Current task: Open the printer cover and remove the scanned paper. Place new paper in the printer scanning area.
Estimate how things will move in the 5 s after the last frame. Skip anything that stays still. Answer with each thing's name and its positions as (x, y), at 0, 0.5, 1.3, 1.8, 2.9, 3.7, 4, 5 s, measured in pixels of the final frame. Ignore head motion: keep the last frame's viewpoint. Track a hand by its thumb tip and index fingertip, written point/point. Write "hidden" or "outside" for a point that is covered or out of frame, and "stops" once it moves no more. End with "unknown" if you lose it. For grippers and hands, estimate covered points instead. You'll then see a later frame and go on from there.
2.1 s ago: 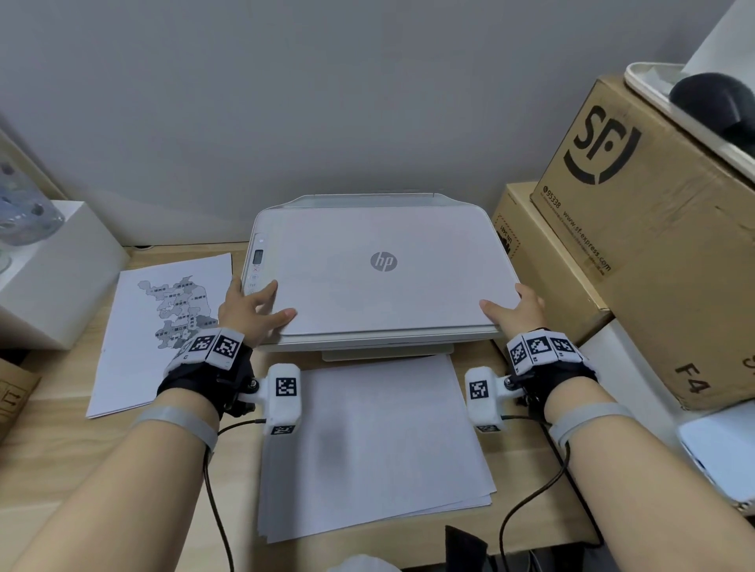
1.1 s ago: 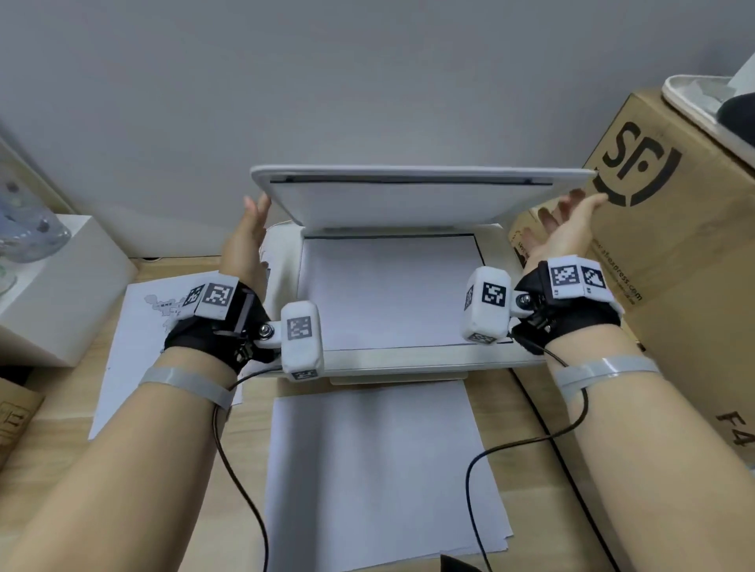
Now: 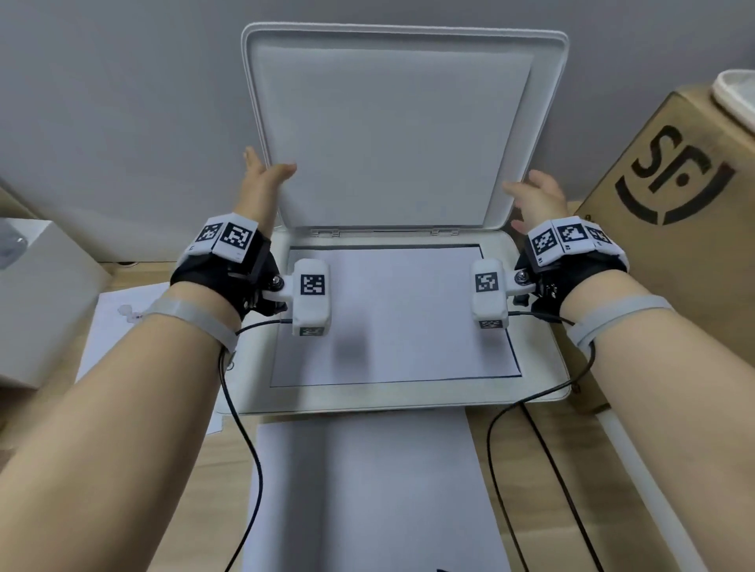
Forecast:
white HP printer cover: (399, 130) (397, 188) stops
plain white paper sheet: (395, 315) (391, 313) (393, 302) (395, 338) (370, 503) stops
paper sheet with printed map: (124, 324) (124, 324) (124, 324) (124, 324) (124, 324) (124, 324) (124, 324) (56, 388)
left hand: (300, 170)/(254, 153) (324, 356)/(298, 298) (320, 367)/(301, 306) (276, 348)/(250, 317) (271, 503)/(254, 516) (131, 463)/(114, 456) (70, 436)/(38, 428) (48, 401)/(39, 422)
right hand: (504, 183)/(528, 173) (476, 314)/(501, 305) (474, 312)/(488, 295) (496, 369)/(500, 357) (453, 499)/(483, 501) (249, 444)/(248, 430) (208, 416)/(226, 389) (111, 472)/(129, 392)

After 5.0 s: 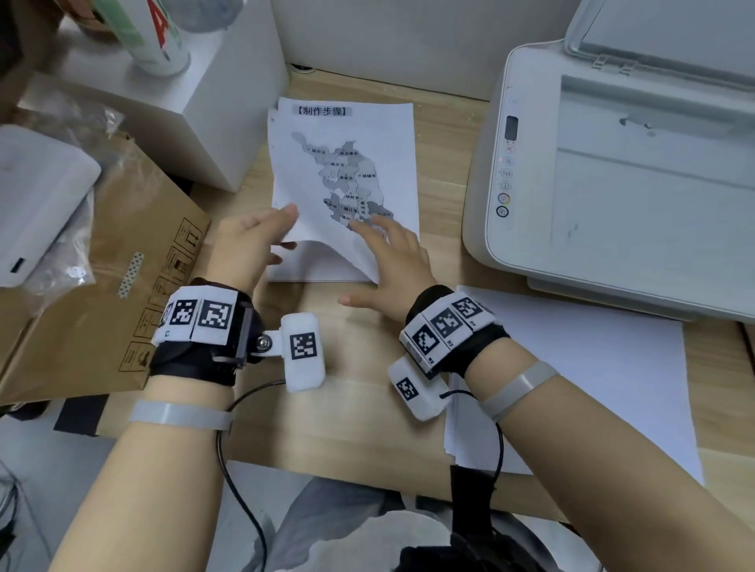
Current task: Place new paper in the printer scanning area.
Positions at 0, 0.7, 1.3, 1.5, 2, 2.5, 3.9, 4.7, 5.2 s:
paper sheet with printed map: (336, 191) (577, 142) (676, 205) (685, 206) (681, 203) (682, 191) (680, 195) (702, 195) (678, 194)
left hand: (293, 207)/(293, 227) (414, 170)/(376, 140) (589, 193)/(552, 124) (595, 193)/(569, 125) (571, 214)/(563, 176) (574, 221)/(562, 169) (564, 234)/(562, 179) (568, 233)/(566, 180) (565, 233)/(554, 184)
right hand: (341, 295)/(352, 220) (727, 155)/(739, 126) outside outside outside outside outside (599, 251)/(589, 203) outside

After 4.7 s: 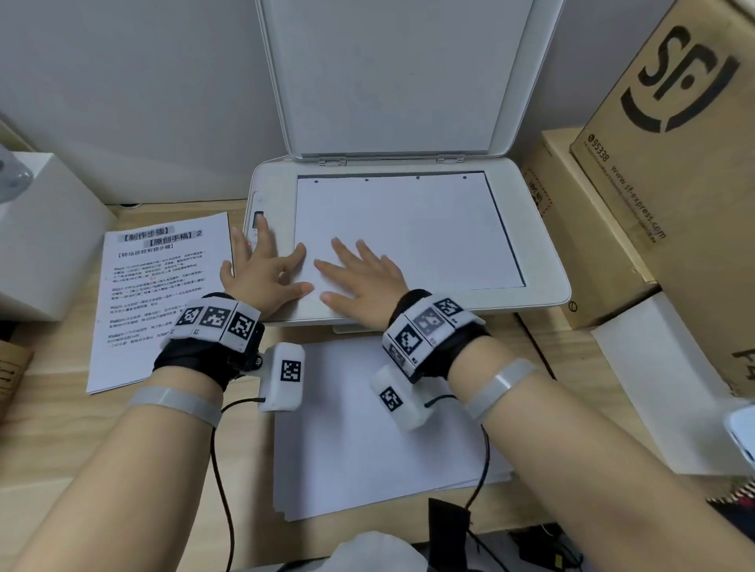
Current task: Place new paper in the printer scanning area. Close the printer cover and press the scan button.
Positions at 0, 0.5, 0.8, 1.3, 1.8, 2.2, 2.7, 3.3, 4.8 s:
white HP printer cover: (405, 68) (405, 68) (405, 68) (405, 68) (405, 68) (405, 68) (405, 68) (405, 68) (418, 32)
paper sheet with printed map: (403, 232) (399, 235) (406, 232) (393, 240) (398, 238) (407, 232) (398, 234) (401, 233) (395, 254)
left hand: (314, 283)/(308, 245) (316, 284)/(306, 250) (316, 282)/(307, 239) (319, 283)/(307, 241) (316, 286)/(304, 251) (314, 283)/(302, 249) (315, 280)/(303, 228) (313, 281)/(304, 251) outside/(257, 12)
right hand: (322, 292)/(317, 259) (440, 251)/(462, 230) (326, 258)/(331, 247) (376, 196)/(394, 185) (420, 190)/(441, 191) (301, 238)/(313, 233) (472, 224)/(481, 221) (387, 267)/(401, 248) outside

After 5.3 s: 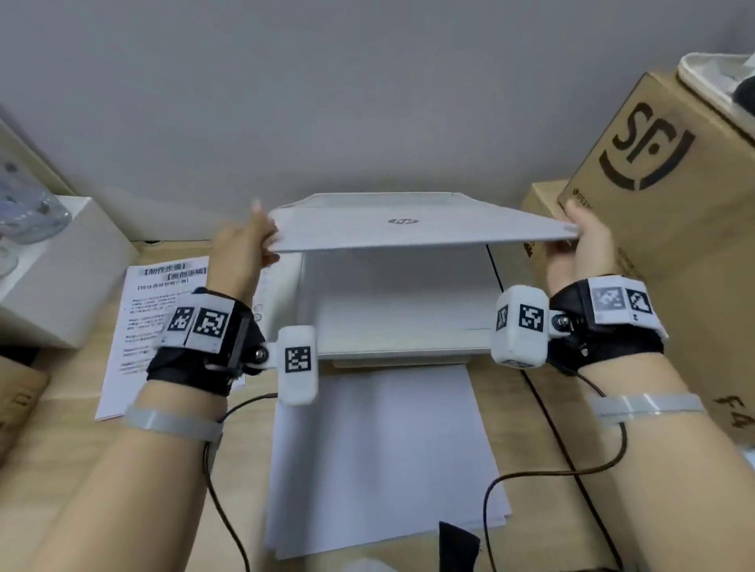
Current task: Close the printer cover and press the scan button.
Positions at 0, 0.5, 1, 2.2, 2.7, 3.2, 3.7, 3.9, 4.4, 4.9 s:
white HP printer cover: (407, 224) (401, 269) stops
left hand: (260, 203)/(286, 228) (317, 306)/(300, 285) (328, 313)/(298, 289) (235, 295)/(265, 268) (308, 302)/(253, 281) (312, 306)/(248, 286) stops
right hand: (560, 209)/(557, 205) (517, 301)/(534, 278) (499, 301)/(513, 284) (480, 298)/(506, 277) (480, 298)/(508, 273) stops

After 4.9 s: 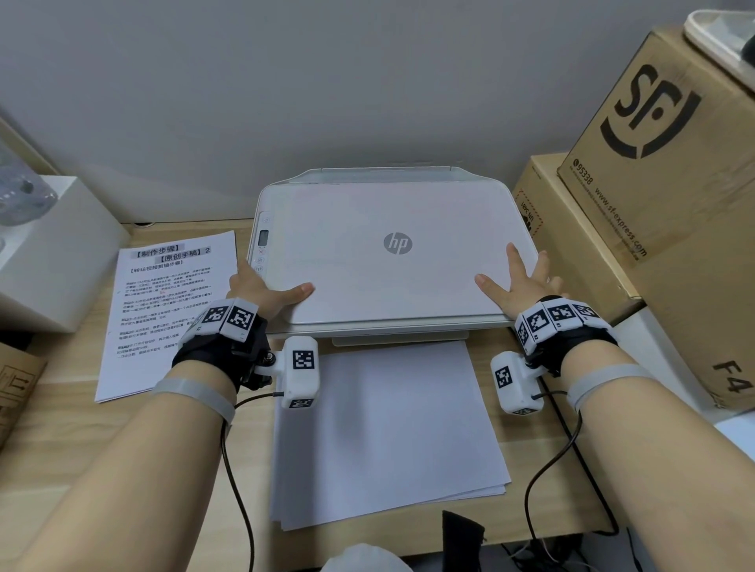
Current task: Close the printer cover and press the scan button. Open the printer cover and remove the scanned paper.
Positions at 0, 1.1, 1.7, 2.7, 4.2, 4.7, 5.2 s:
white HP printer cover: (399, 250) (399, 250) (399, 250) (398, 250) (403, 74) (400, 90) (400, 90)
left hand: (309, 286)/(248, 267) (309, 285)/(247, 267) (308, 285)/(246, 266) (305, 283)/(279, 259) (302, 128)/(273, 88) (327, 280)/(295, 227) (329, 298)/(304, 246)
right hand: (477, 276)/(509, 246) (477, 275)/(509, 246) (476, 276)/(518, 246) (487, 273)/(536, 260) (507, 100)/(529, 97) (469, 244)/(492, 226) (460, 274)/(488, 252)

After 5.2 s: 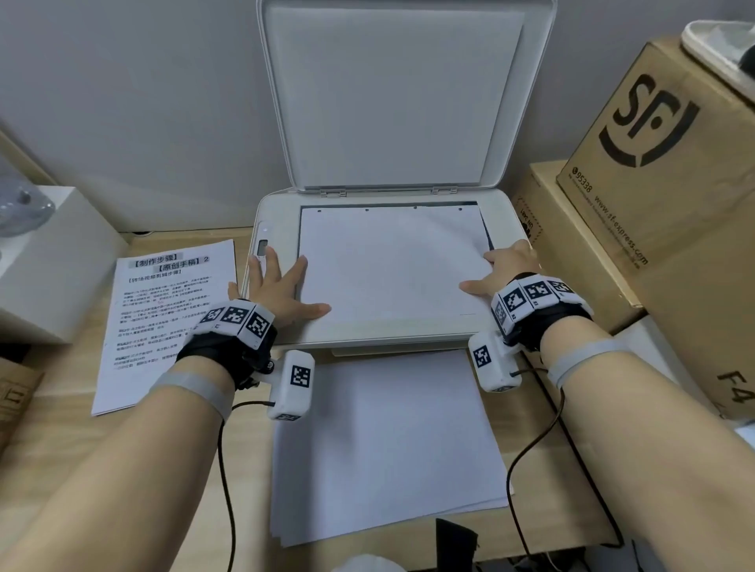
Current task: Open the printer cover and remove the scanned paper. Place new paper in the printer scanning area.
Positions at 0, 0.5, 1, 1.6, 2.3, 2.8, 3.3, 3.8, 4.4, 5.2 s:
paper sheet with printed map: (395, 262) (388, 253) (382, 256) (395, 403) (378, 436) (381, 425) stops
paper sheet with Chinese text and bold headings: (165, 321) (165, 321) (165, 321) (165, 321) (165, 321) (165, 321) (165, 321) (164, 318) (126, 331) (351, 163)
left hand: (328, 308)/(303, 256) (323, 306)/(292, 256) (293, 288)/(284, 268) (298, 428)/(297, 441) (298, 462)/(272, 459) (156, 398)/(150, 397) (120, 387)/(101, 382) (106, 386)/(97, 386) (50, 305)/(50, 320) (227, 215)/(187, 214)
right hand: (461, 283)/(488, 260) (461, 275)/(477, 229) (468, 306)/(520, 233) (470, 409)/(474, 404) (453, 419)/(477, 398) (267, 386)/(266, 384) (220, 369)/(230, 343) (225, 374)/(229, 346) (156, 342)/(145, 330) (417, 189)/(422, 183)

